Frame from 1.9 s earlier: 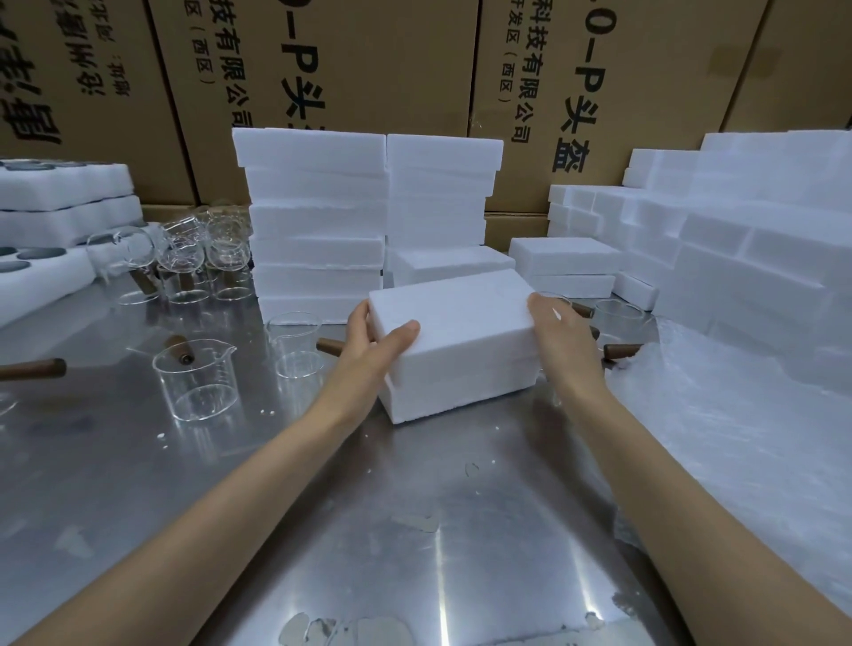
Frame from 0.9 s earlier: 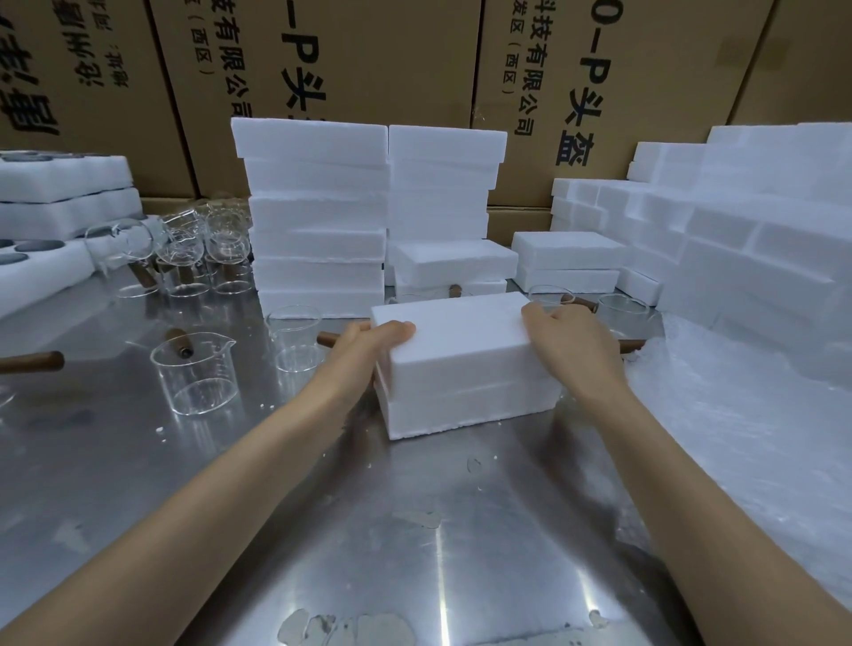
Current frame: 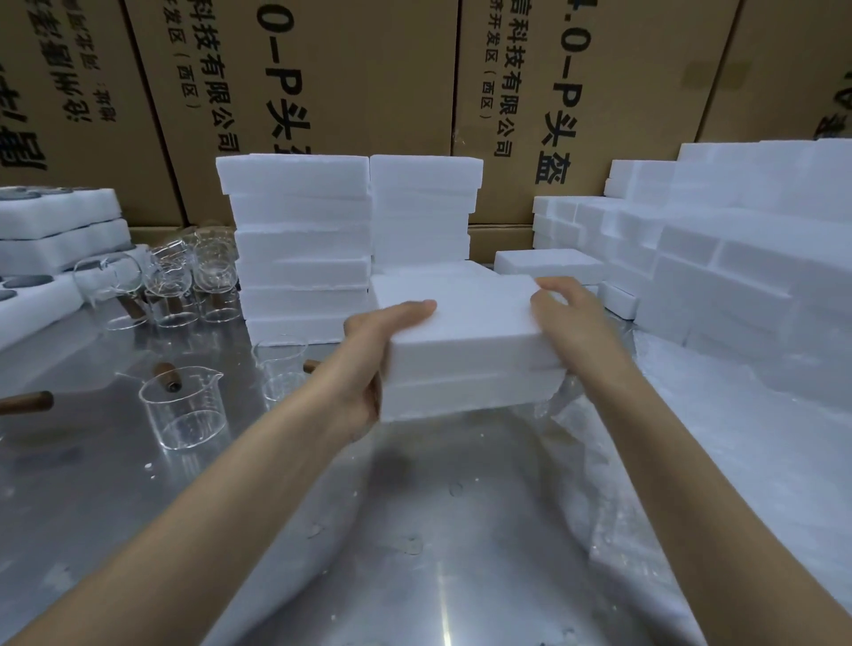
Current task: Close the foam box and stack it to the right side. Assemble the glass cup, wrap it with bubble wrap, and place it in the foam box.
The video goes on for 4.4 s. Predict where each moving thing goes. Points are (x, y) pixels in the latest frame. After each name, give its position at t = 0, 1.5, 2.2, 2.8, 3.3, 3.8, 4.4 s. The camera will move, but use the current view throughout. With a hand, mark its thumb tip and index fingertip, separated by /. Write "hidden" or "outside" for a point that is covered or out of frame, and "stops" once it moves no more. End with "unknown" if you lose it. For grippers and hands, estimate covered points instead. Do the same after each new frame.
white foam box: (469, 344) (555, 235) stops
glass cup with wooden handle: hidden (534, 363) (534, 363) (524, 353) (513, 373) (494, 351) (433, 345)
left hand: (440, 309)/(425, 317) (547, 237)/(526, 235) (536, 231)/(504, 226) (437, 364)/(459, 361) (421, 381)/(442, 384) (421, 363)/(419, 343) (453, 380)/(428, 319)
right hand: (540, 292)/(530, 274) (601, 210)/(599, 236) (600, 202)/(618, 235) (498, 337)/(502, 319) (504, 355)/(505, 328) (484, 334)/(500, 314) (483, 303)/(462, 327)

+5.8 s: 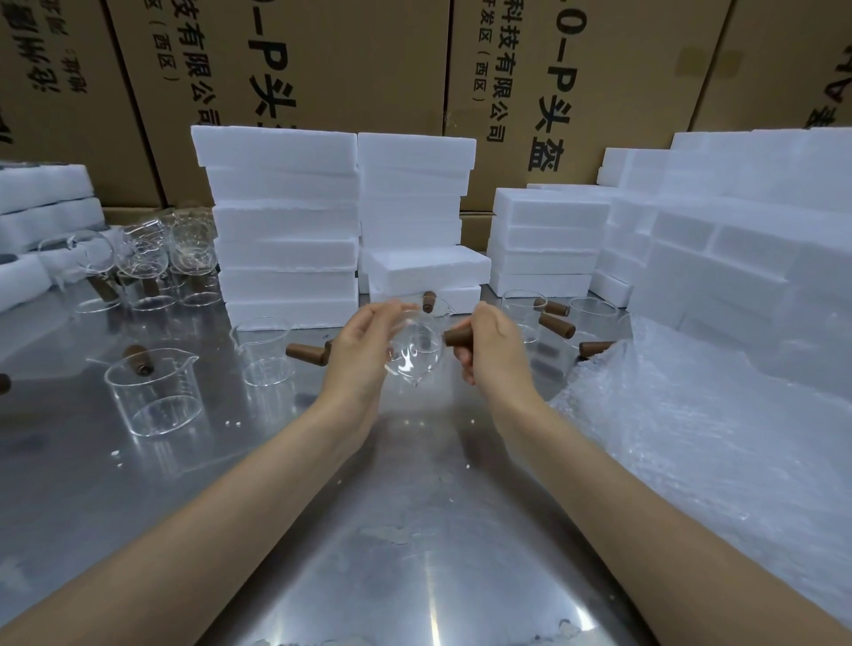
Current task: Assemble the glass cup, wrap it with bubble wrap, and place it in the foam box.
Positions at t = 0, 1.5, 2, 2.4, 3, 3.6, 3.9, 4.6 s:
glass cup with wooden handle: (414, 348) (399, 361) (429, 325) (413, 328) (438, 314) (418, 326) (421, 342) (403, 330)
left hand: (399, 303)/(414, 309) (423, 316)/(413, 321) (478, 351)/(440, 260) (458, 321)/(422, 303) (425, 333)/(439, 278) (457, 337)/(406, 304) (422, 293)/(411, 302) (403, 308)/(413, 314)
right hand: (476, 315)/(455, 333) (431, 310)/(443, 344) (453, 360)/(468, 373) (442, 361)/(455, 379) (455, 369)/(478, 369) (449, 357)/(459, 375) (467, 334)/(462, 371) (437, 320)/(431, 358)

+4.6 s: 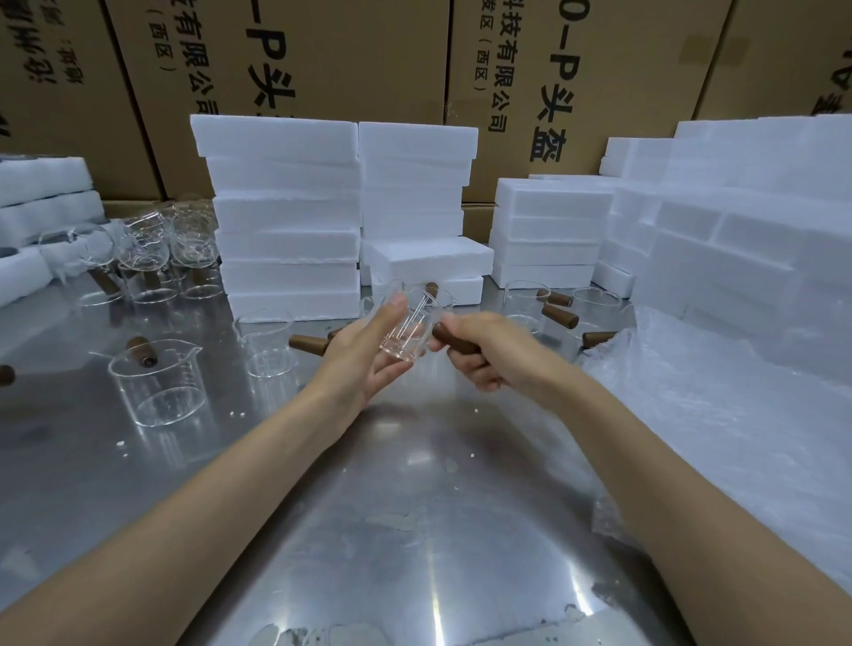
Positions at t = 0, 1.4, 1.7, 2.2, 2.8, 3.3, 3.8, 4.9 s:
glass cup with wooden handle: (406, 321) (410, 310) (414, 306) (417, 303) (447, 301) (415, 307) (423, 304) (423, 355)
left hand: (406, 298)/(416, 304) (430, 340)/(389, 278) (434, 332)/(404, 265) (429, 334)/(396, 273) (448, 335)/(375, 235) (432, 336)/(411, 270) (431, 316)/(394, 255) (431, 370)/(416, 323)
right hand: (441, 310)/(434, 348) (455, 291)/(444, 301) (430, 294)/(455, 283) (432, 307)/(426, 300) (442, 289)/(433, 310) (438, 301)/(424, 295) (431, 307)/(425, 310) (482, 327)/(469, 339)

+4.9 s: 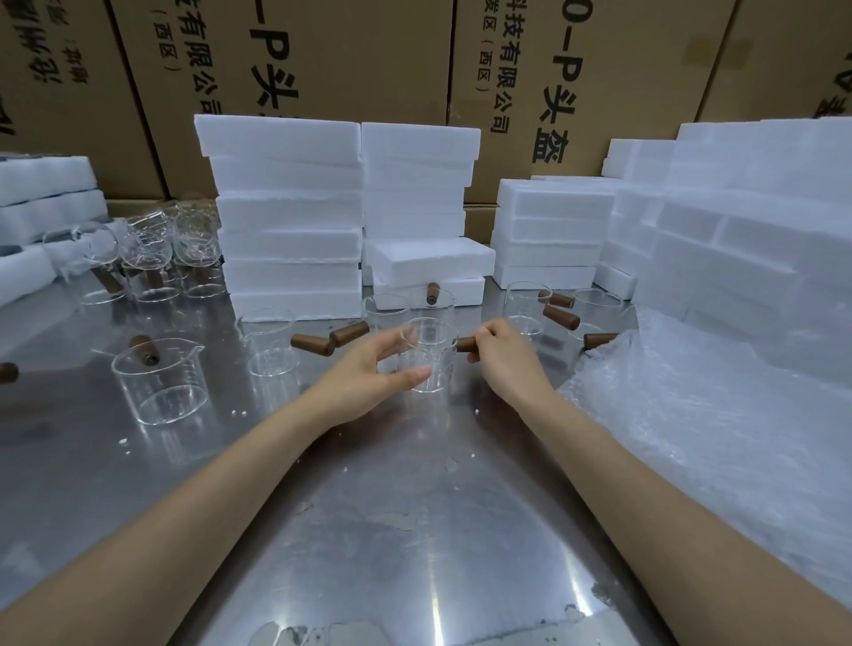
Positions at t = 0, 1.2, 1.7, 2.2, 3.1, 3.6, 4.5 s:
bubble wrap bag: hidden (680, 411) (643, 321) (441, 384) (403, 337) (437, 259) (408, 295)
left hand: (432, 370)/(417, 323) (402, 349)/(401, 315) (397, 329)/(390, 302) (350, 280)/(390, 301) (321, 287)/(340, 286) (430, 312)/(392, 267) (333, 278)/(346, 270)
right hand: (484, 328)/(470, 339) (663, 354)/(676, 351) (622, 199)/(612, 211) (489, 282)/(506, 314) (479, 285)/(474, 319) (455, 283)/(448, 300) (490, 293)/(460, 300)

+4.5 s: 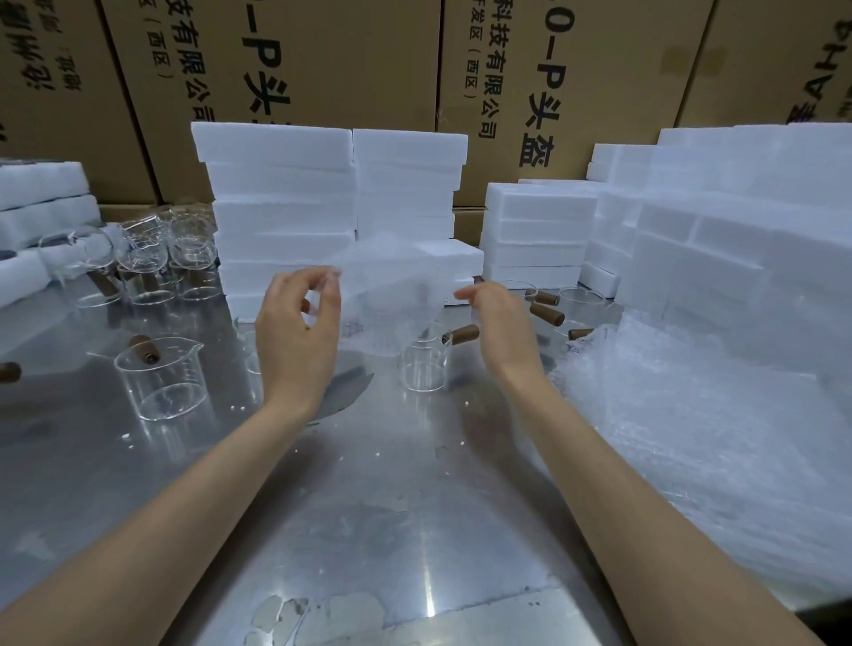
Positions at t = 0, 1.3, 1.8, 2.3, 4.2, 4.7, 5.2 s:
glass cup with wooden handle: (425, 360) (389, 318) (365, 317) (390, 306) (384, 322) (382, 330) (406, 365)
bubble wrap bag: (399, 293) (384, 321) (363, 313) (440, 331) (423, 303) (412, 274) (454, 329)
left hand: (328, 277)/(340, 270) (341, 298)/(352, 267) (387, 286)/(394, 264) (347, 261)/(353, 207) (414, 330)/(380, 301) (404, 327)/(393, 311) (423, 393)/(428, 344)
right hand: (477, 290)/(449, 297) (441, 289)/(432, 298) (399, 307)/(408, 299) (464, 325)/(456, 332) (478, 272)/(459, 269) (458, 260)/(448, 288) (494, 305)/(479, 299)

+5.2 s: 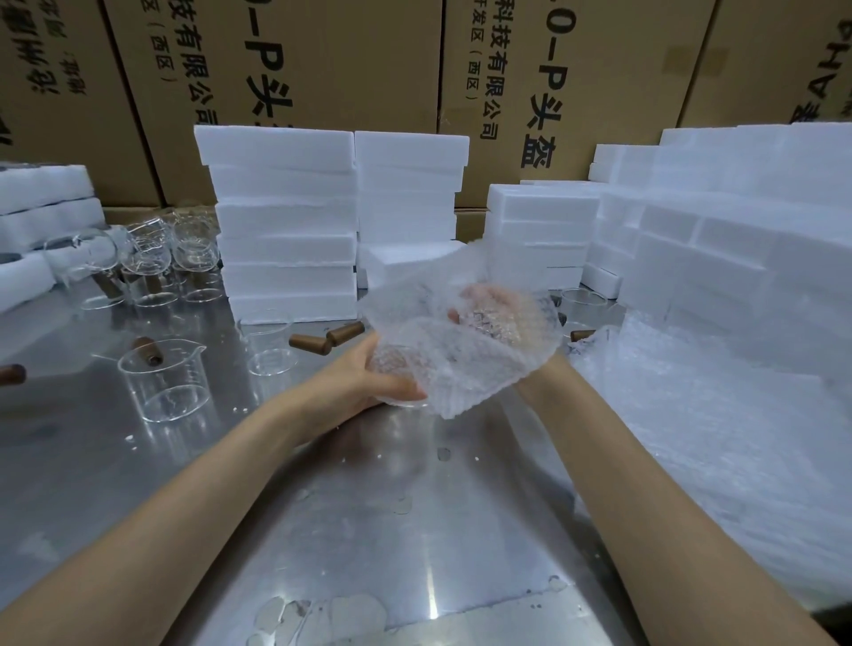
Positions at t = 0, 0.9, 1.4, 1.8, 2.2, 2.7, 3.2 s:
bubble wrap bag: (455, 330) (434, 326) (424, 320) (402, 332) (412, 352) (410, 364) (410, 374)
left hand: (424, 394)/(429, 346) (421, 408)/(423, 345) (444, 366)/(430, 328) (409, 324)/(419, 327) (426, 373)/(406, 334) (436, 362)/(414, 367) (424, 377)/(417, 360)
right hand: (496, 306)/(481, 300) (443, 318)/(431, 324) (451, 313)/(447, 323) (410, 341)/(409, 348) (429, 332)/(436, 358) (426, 334)/(402, 339) (430, 343)/(429, 370)

